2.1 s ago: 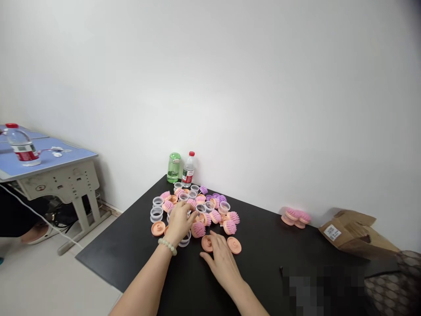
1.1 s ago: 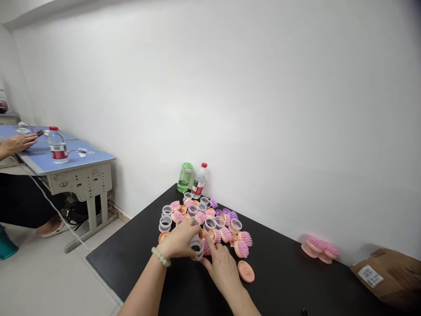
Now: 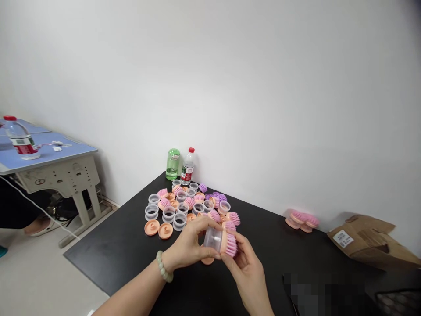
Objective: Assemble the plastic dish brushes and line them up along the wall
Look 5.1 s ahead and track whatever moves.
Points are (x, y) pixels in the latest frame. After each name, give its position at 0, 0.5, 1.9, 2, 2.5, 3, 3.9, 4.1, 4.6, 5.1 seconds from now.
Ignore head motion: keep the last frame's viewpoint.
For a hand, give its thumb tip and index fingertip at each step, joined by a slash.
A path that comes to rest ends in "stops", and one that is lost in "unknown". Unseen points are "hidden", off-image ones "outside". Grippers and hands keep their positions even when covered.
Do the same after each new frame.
clear plastic brush body: (213, 239) (213, 234) (216, 236) (218, 237) (219, 236) (221, 234) (219, 234) (220, 233) (219, 235) (212, 240)
pink bristle brush head: (228, 243) (229, 242) (232, 242) (234, 245) (235, 242) (236, 241) (235, 240) (236, 240) (234, 241) (226, 243)
left hand: (228, 258)/(223, 233) (222, 243)/(220, 221) (223, 239)/(222, 225) (225, 245)/(226, 223) (222, 234)/(221, 223) (223, 237)/(221, 218) (219, 227)/(217, 214) (222, 235)/(220, 220) (219, 229)/(218, 219) (219, 249)/(227, 232)
right hand: (222, 250)/(226, 234) (217, 247)/(224, 233) (225, 245)/(228, 233) (231, 240)/(228, 235) (229, 241)/(229, 234) (225, 243)/(230, 232) (223, 244)/(231, 232) (222, 244)/(231, 232) (220, 244)/(229, 232) (218, 251)/(226, 230)

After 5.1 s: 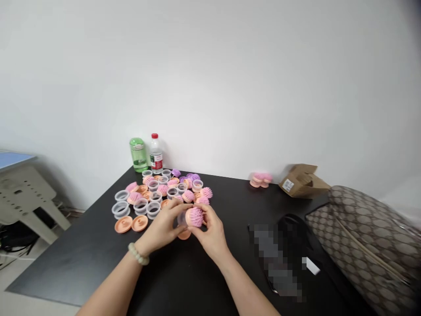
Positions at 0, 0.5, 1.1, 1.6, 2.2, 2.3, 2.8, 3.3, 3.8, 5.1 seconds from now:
clear plastic brush body: (182, 219) (172, 207) (183, 214) (186, 214) (186, 212) (186, 212) (185, 215) (190, 216) (185, 210) (187, 214)
pink bristle brush head: (194, 217) (163, 200) (173, 207) (175, 208) (175, 207) (175, 208) (175, 211) (178, 212) (174, 209) (176, 211)
round peach lid: (184, 234) (181, 231) (193, 219) (194, 218) (192, 215) (191, 216) (191, 218) (197, 219) (191, 212) (193, 216)
left hand: (188, 224)/(195, 207) (177, 208)/(169, 192) (185, 214)/(180, 205) (186, 216)/(181, 203) (186, 213)/(183, 204) (188, 213)/(185, 205) (189, 215)/(191, 210) (191, 225)/(183, 208) (188, 219)/(180, 204) (190, 222)/(182, 204)
right hand: (188, 226)/(194, 206) (183, 233)/(181, 215) (189, 226)/(194, 204) (185, 225)/(194, 210) (190, 222)/(194, 203) (191, 223)/(193, 204) (192, 222)/(191, 209) (194, 217)/(193, 224) (193, 216)/(193, 203) (194, 215)/(196, 202)

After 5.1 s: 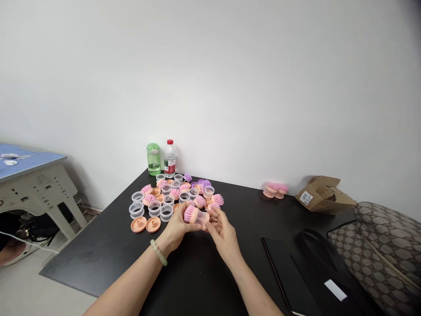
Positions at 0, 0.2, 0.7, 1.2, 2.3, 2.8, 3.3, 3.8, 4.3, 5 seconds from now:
clear plastic brush body: (201, 219) (202, 221) (203, 221) (207, 228) (196, 228) (194, 229) (194, 229) (233, 210) (244, 200) (256, 190)
pink bristle brush head: (191, 215) (193, 216) (195, 215) (199, 223) (195, 221) (194, 221) (194, 221) (236, 204) (254, 186) (257, 185)
round peach lid: (207, 221) (207, 224) (209, 223) (211, 232) (197, 231) (193, 233) (193, 233) (230, 213) (251, 192) (255, 193)
left hand: (204, 227)/(196, 208) (205, 228)/(197, 209) (206, 226)/(198, 206) (206, 232)/(201, 214) (199, 231)/(195, 204) (192, 202)/(189, 198) (178, 195)/(179, 196) (179, 196)/(178, 194) (182, 198)/(179, 194) (191, 203)/(187, 199)
right hand: (208, 220)/(210, 208) (208, 218)/(206, 215) (205, 221)/(204, 209) (314, 260)/(294, 243) (333, 289)/(332, 278) (395, 314)/(383, 298) (201, 239)/(199, 211) (234, 209)/(236, 193) (252, 186)/(257, 183) (218, 222)/(222, 204)

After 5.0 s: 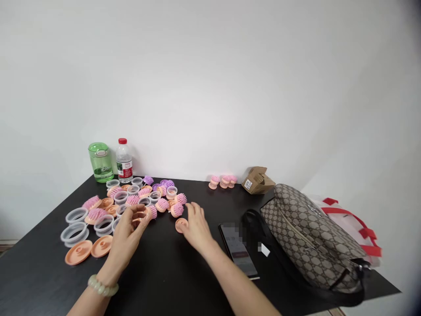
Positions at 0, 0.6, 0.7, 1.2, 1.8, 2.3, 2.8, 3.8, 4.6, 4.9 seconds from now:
clear plastic brush body: (120, 228) (120, 228) (120, 228) (120, 228) (120, 228) (120, 228) (120, 228) (145, 215) (164, 238) (164, 243)
pink bristle brush head: (151, 212) (151, 212) (151, 212) (151, 212) (151, 212) (154, 215) (168, 228) (185, 224) (178, 234) (179, 240)
round peach lid: (182, 226) (177, 227) (179, 229) (181, 232) (181, 233) (181, 233) (183, 236) (183, 236) (183, 236) hidden
round peach lid: (139, 218) (139, 218) (139, 218) (137, 220) (140, 227) hidden hidden (140, 238) stops
left hand: (150, 214)/(145, 208) (152, 219)/(149, 214) (149, 218)/(148, 214) (133, 222)/(136, 215) (138, 227)/(138, 228) (150, 231)/(156, 221) (160, 237)/(167, 228) (145, 215)/(143, 203) (168, 235)/(168, 230) (166, 224)/(165, 240)
right hand: (181, 223)/(185, 205) (170, 235)/(173, 231) (172, 236)/(175, 234) (177, 238)/(177, 228) (176, 237)/(176, 225) (177, 234)/(176, 226) (171, 239)/(170, 219) (177, 230)/(181, 217) (170, 244)/(174, 227) (173, 248)/(170, 238)

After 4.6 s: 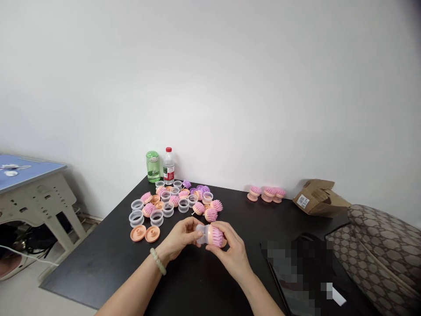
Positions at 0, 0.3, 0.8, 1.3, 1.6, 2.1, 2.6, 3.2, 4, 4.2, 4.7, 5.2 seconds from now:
pink bristle brush head: (214, 236) (216, 242) (219, 239) (218, 235) (219, 234) (213, 237) (194, 217) (195, 228) stops
round peach lid: (222, 242) hidden hidden hidden hidden hidden (218, 240) (216, 234) (213, 233) (212, 234) (211, 235) (211, 232)
left hand: (206, 232)/(205, 230) (204, 223)/(202, 238) (210, 247)/(208, 230) (213, 250)/(210, 221) (209, 235)/(209, 224) (214, 248)/(212, 229) (202, 228)/(196, 215) (208, 237)/(201, 223) (208, 238)/(201, 226) (209, 236)/(200, 227) (204, 225)/(200, 231) (209, 241)/(202, 224)
right hand: (207, 243)/(211, 227) (210, 248)/(207, 236) (209, 246)/(214, 231) (213, 233)/(212, 234) (210, 241)/(214, 226) (209, 244)/(210, 225) (219, 249)/(216, 238) (214, 242)/(215, 218) (212, 240)/(211, 222) (212, 241)/(210, 222) (213, 242)/(208, 225) (211, 240)/(212, 216)

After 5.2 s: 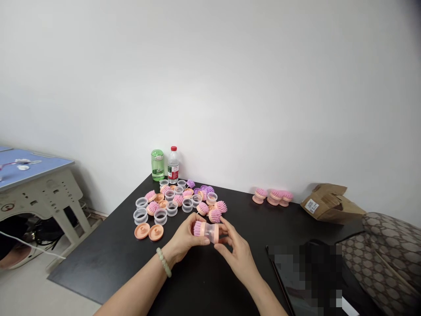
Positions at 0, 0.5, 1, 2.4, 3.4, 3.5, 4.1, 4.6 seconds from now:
clear plastic brush body: (210, 232) (211, 232) (211, 233) (242, 206) (250, 196) stops
pink bristle brush head: (199, 229) (200, 231) (201, 230) (245, 200) (252, 191) stops
round peach lid: (216, 233) (217, 234) (217, 235) (240, 209) (249, 199) stops
round peach lid: (182, 232) (182, 232) (182, 232) (182, 232) (182, 232) (182, 232) (187, 251) (201, 243)
left hand: (214, 243)/(206, 225) (214, 248)/(206, 226) (214, 244)/(206, 224) (206, 244)/(214, 224) (187, 214)/(187, 206) (182, 208)/(180, 202) (164, 223)/(164, 210) (169, 216)/(172, 211)
right hand: (215, 241)/(217, 217) (214, 240)/(213, 227) (214, 237)/(212, 227) (244, 204)/(247, 199) (223, 203)/(224, 197) (209, 218)/(205, 209) (196, 256)/(183, 243) (205, 246)/(203, 225)

